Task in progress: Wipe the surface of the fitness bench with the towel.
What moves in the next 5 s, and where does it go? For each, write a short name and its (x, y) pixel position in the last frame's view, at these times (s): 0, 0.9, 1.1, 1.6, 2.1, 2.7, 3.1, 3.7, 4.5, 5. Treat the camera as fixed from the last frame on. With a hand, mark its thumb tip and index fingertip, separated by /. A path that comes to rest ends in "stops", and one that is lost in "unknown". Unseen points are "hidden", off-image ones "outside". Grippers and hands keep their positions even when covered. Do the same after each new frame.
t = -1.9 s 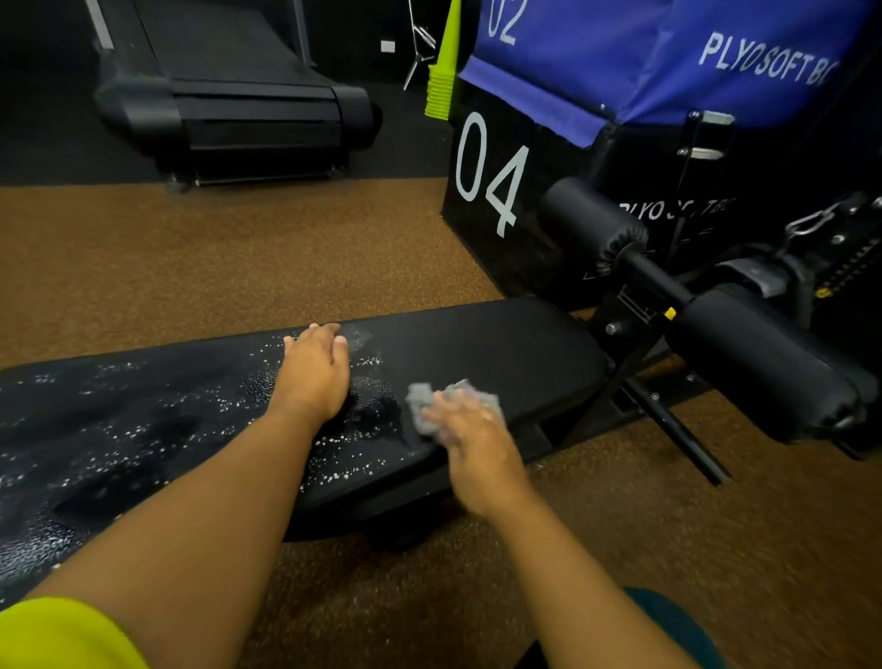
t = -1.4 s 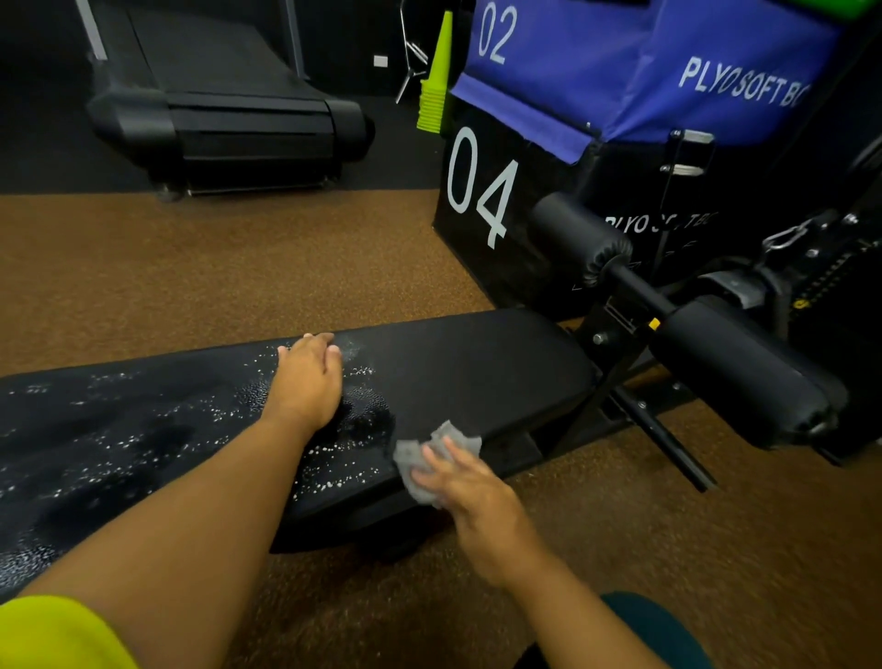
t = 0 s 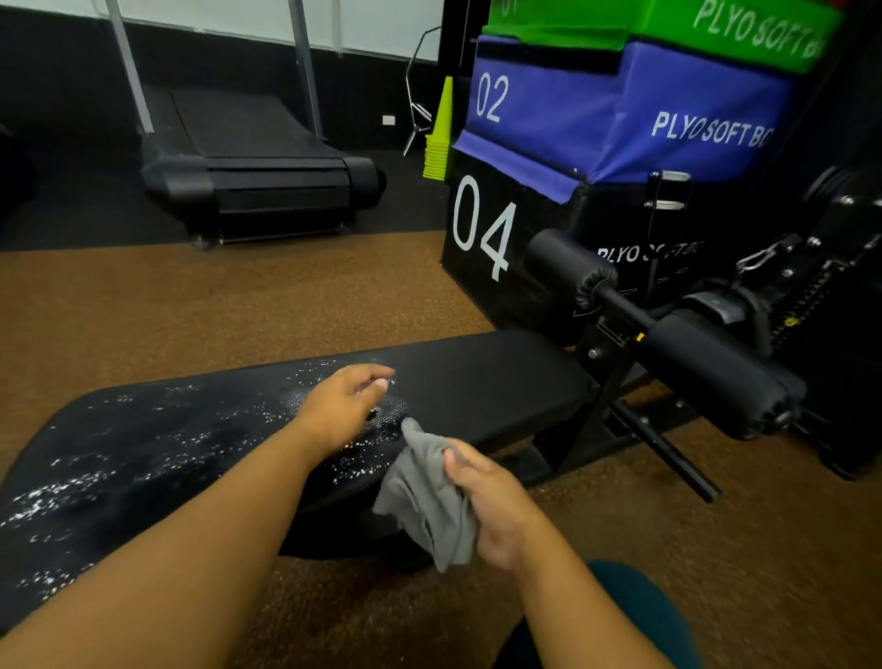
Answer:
small gray towel: (429, 497) (380, 477) (372, 420) (328, 390) (383, 426) (381, 422) (382, 424) (399, 429) (390, 391) (351, 364)
left hand: (383, 380)/(396, 374) (383, 417)/(382, 421) (378, 378)/(371, 384) (333, 347)/(324, 359) (428, 437)/(426, 418) (437, 445)/(428, 403) (430, 436)/(419, 408) (425, 456)/(428, 434) (409, 410)/(405, 396) (361, 388)/(362, 375)
right hand: (439, 455)/(412, 448) (407, 453)/(400, 434) (418, 415)/(416, 406) (439, 388)/(432, 378) (432, 396)/(428, 388) (426, 390)/(423, 366) stops

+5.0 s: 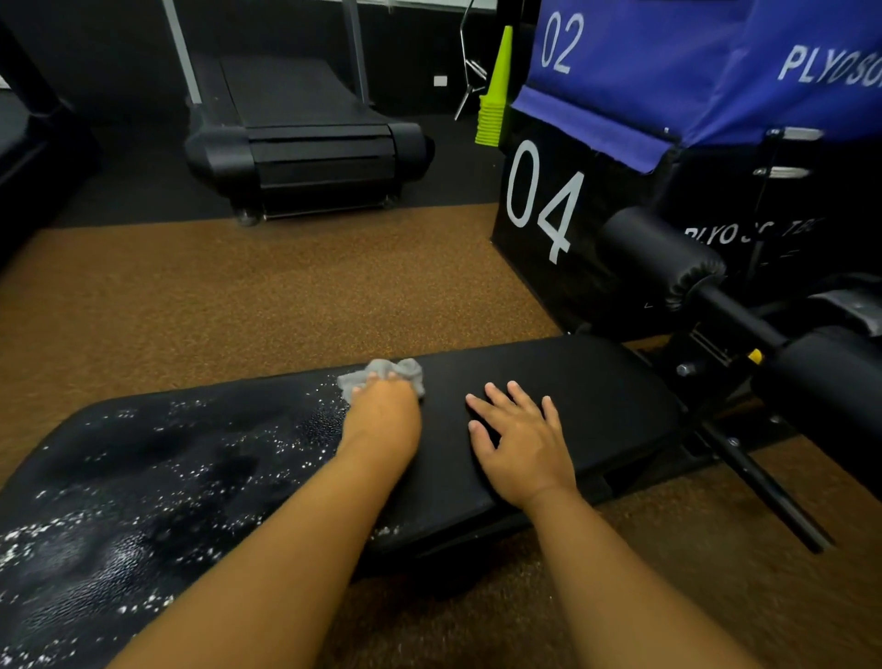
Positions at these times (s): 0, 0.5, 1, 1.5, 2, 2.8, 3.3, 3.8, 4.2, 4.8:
small gray towel: (382, 377) (405, 373) (365, 365) (350, 358) (314, 363) (369, 362) (348, 372) (337, 377) (330, 361) (348, 374)
left hand: (391, 408)/(394, 388) (422, 400)/(425, 372) (385, 398)/(389, 368) (370, 374)/(369, 362) (370, 354)/(369, 355) (369, 389)/(388, 365) (367, 407)/(365, 401) (375, 397)/(363, 372) (352, 393)/(359, 372) (354, 387)/(361, 389)
right hand: (474, 416)/(469, 388) (474, 416)/(469, 388) (475, 417)/(470, 389) (474, 417)/(470, 389) (475, 417)/(470, 388) (475, 417)/(469, 389) (475, 417)/(469, 389) (413, 431)/(415, 394) (422, 434)/(421, 402) (421, 434)/(420, 402)

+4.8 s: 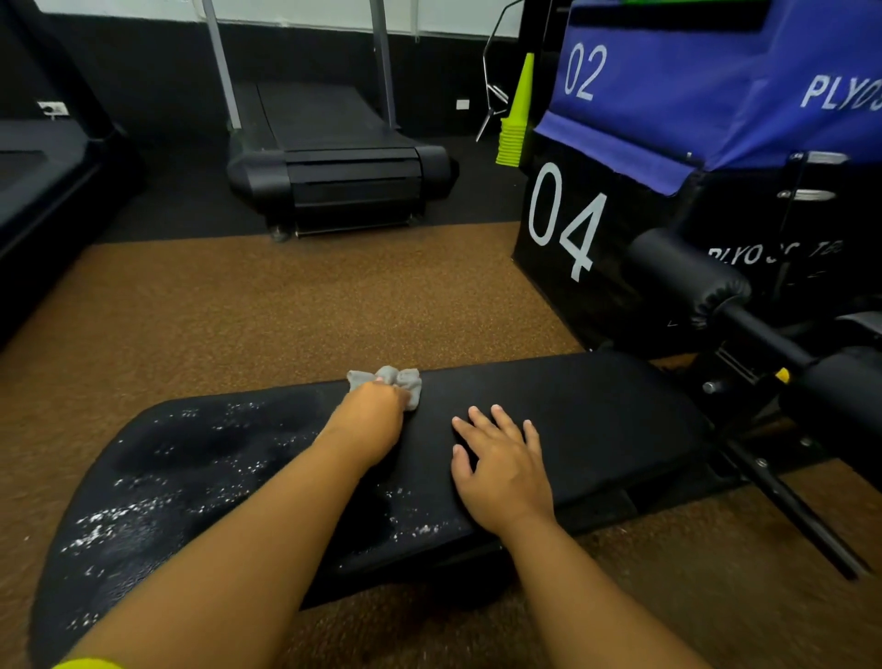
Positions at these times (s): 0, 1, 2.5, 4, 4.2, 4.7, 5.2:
small gray towel: (387, 382) (364, 400) (396, 460) (435, 449) (386, 513) (401, 551) (421, 536)
left hand: (393, 395)/(398, 397) (384, 478)/(400, 443) (325, 465)/(331, 426) (332, 505)/(327, 461) stops
right hand: (457, 440)/(455, 410) (460, 440)/(455, 410) (364, 481)/(357, 446) (445, 466)/(428, 441) (398, 528)/(377, 518) (431, 575)/(395, 565) (441, 570)/(404, 542)

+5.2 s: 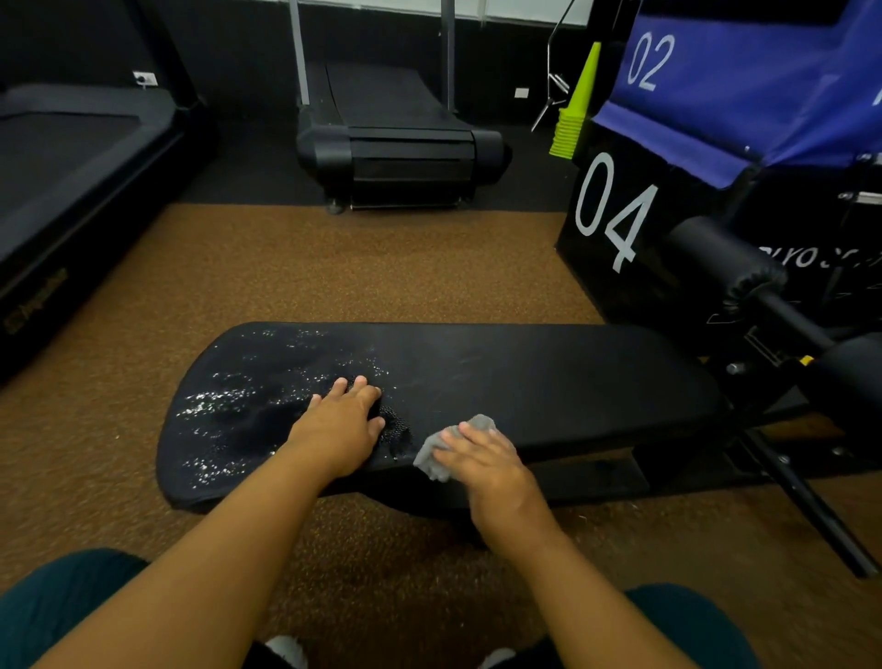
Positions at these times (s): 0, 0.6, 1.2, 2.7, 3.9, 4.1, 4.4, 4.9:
small gray towel: (452, 446) (437, 460) (437, 457) (461, 430) (486, 397) (511, 366) (518, 341) (474, 398)
left hand: (379, 413)/(377, 382) (381, 414)/(378, 383) (381, 413)/(378, 384) (454, 374)/(446, 376) (420, 355)/(419, 341) (443, 366)/(445, 352) (433, 380)/(439, 377) (475, 326)/(492, 344)
right hand: (466, 475)/(437, 448) (448, 493)/(422, 470) (437, 486)/(418, 466) (512, 363)/(472, 369) (521, 350)/(536, 358) (541, 308)/(562, 264) (603, 223)/(621, 234) (479, 322)/(484, 345)

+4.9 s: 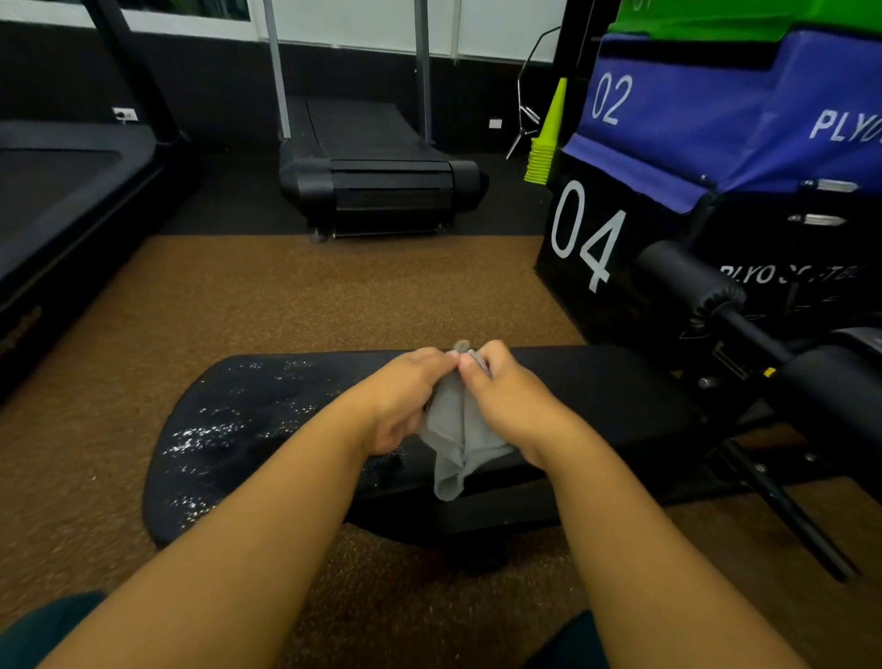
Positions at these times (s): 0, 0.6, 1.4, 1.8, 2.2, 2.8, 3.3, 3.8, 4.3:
small gray towel: (460, 423) (451, 387) (434, 398) (426, 398) (461, 387) (464, 403) (444, 374) (416, 345) (403, 346)
left hand: (459, 354)/(476, 371) (386, 368)/(393, 374) (353, 411)/(355, 390) (358, 403)/(363, 382) (351, 403)/(354, 383) (363, 415)/(362, 400) (361, 414)/(363, 398) (350, 415)/(354, 395) (308, 419)/(308, 406)
right hand: (463, 350)/(468, 372) (448, 385)/(448, 372) (425, 413)/(421, 380) (413, 414)/(408, 382) (444, 401)/(445, 372) (455, 417)/(446, 382) (450, 388)/(441, 357) (423, 351)/(411, 342) (402, 357)/(387, 355)

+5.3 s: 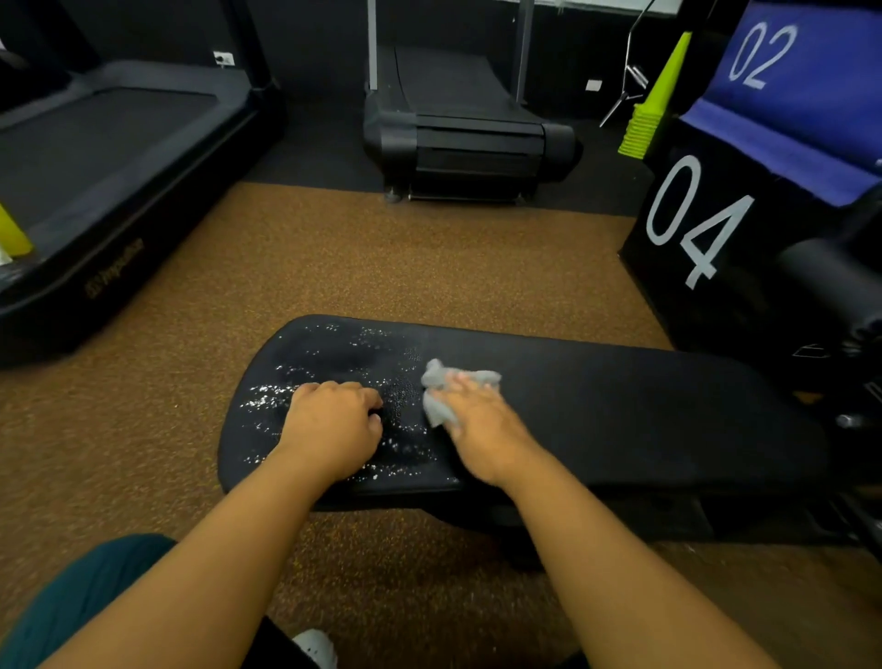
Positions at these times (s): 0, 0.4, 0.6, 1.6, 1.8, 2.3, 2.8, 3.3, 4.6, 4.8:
small gray towel: (453, 389) (489, 398) (469, 450) (486, 500) (560, 488) (533, 442) (481, 412) (479, 340) (376, 328) (406, 317)
left hand: (377, 407)/(382, 393) (377, 409)/(383, 393) (376, 410)/(382, 392) (376, 414)/(382, 393) (375, 417)/(382, 393) (379, 412)/(384, 383) (359, 409)/(361, 386) (371, 403)/(375, 377) (377, 398)/(380, 367) (377, 397)/(381, 365)
right hand: (450, 414)/(426, 393) (479, 418)/(457, 393) (482, 472)/(450, 433) (516, 532)/(466, 494) (599, 519)/(548, 500) (483, 452)/(509, 405) (487, 429)/(468, 397) (474, 345)/(469, 333) (387, 335)/(367, 330) (424, 323)/(412, 317)

